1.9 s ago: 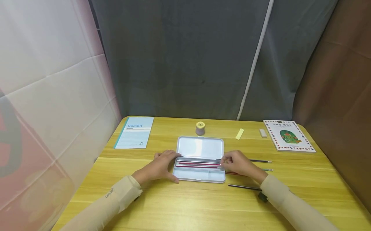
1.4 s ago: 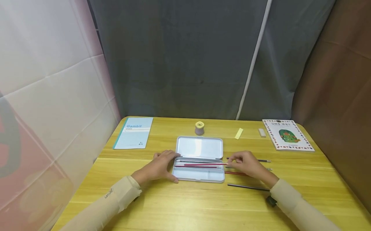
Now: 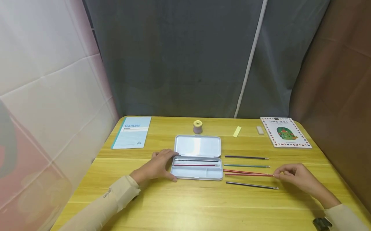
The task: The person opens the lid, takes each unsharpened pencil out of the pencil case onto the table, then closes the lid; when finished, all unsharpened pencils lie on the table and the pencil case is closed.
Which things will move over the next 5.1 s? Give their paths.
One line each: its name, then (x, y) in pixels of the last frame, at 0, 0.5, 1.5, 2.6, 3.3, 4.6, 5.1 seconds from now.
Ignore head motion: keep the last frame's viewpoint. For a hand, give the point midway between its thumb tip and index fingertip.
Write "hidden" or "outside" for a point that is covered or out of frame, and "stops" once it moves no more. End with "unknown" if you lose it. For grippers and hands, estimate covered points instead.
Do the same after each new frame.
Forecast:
red pencil: (195, 165) (195, 165) (195, 165) (195, 165) (196, 165) (221, 150) (239, 147)
right hand: (266, 173) (261, 177) (243, 166) (206, 164) (206, 165) (232, 152) (250, 149)

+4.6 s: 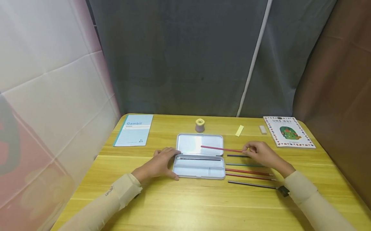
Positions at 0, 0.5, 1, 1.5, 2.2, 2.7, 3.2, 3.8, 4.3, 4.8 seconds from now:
red pencil: (224, 150) (241, 146) (246, 149) stops
black pencil with silver end: (199, 159) (199, 159) (199, 159) (199, 159) (199, 159) (199, 159) (199, 159) (198, 161) (199, 160) (211, 158)
right hand: (234, 152) (252, 149) (255, 150) (252, 151) (237, 150) (213, 160) (210, 161) (207, 163) (208, 160) (223, 159)

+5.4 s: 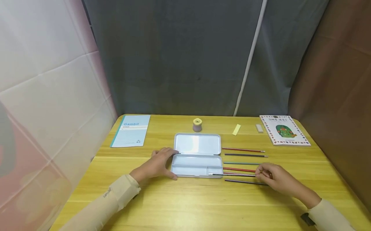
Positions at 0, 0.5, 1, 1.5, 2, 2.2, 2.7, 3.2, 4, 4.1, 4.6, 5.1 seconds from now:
black pencil with silver end: (234, 175) (245, 190) (247, 192) stops
dark pencil: hidden hidden hidden hidden hidden hidden hidden hidden (194, 161) (195, 160) (213, 147) (239, 136)
right hand: (247, 175) (259, 188) (259, 192) (253, 185) (222, 163) (211, 160) (205, 164) (204, 164) (202, 161) (203, 159) (221, 149) (246, 140)

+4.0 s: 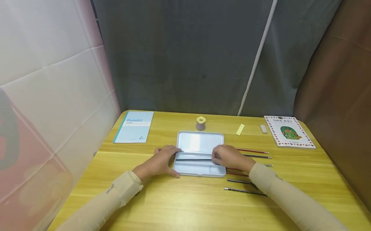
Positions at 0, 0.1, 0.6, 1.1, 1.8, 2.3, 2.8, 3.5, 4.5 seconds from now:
light blue pencil case: (200, 154) (200, 154) (200, 154) (200, 154) (200, 154) (200, 154) (200, 154) (201, 154) (200, 162)
dark pencil: (197, 160) (198, 159) (217, 147) (243, 136) (245, 145) (246, 146) stops
right hand: (205, 160) (206, 158) (224, 149) (249, 141) (246, 146) (246, 147) (231, 136) (211, 134) (214, 150)

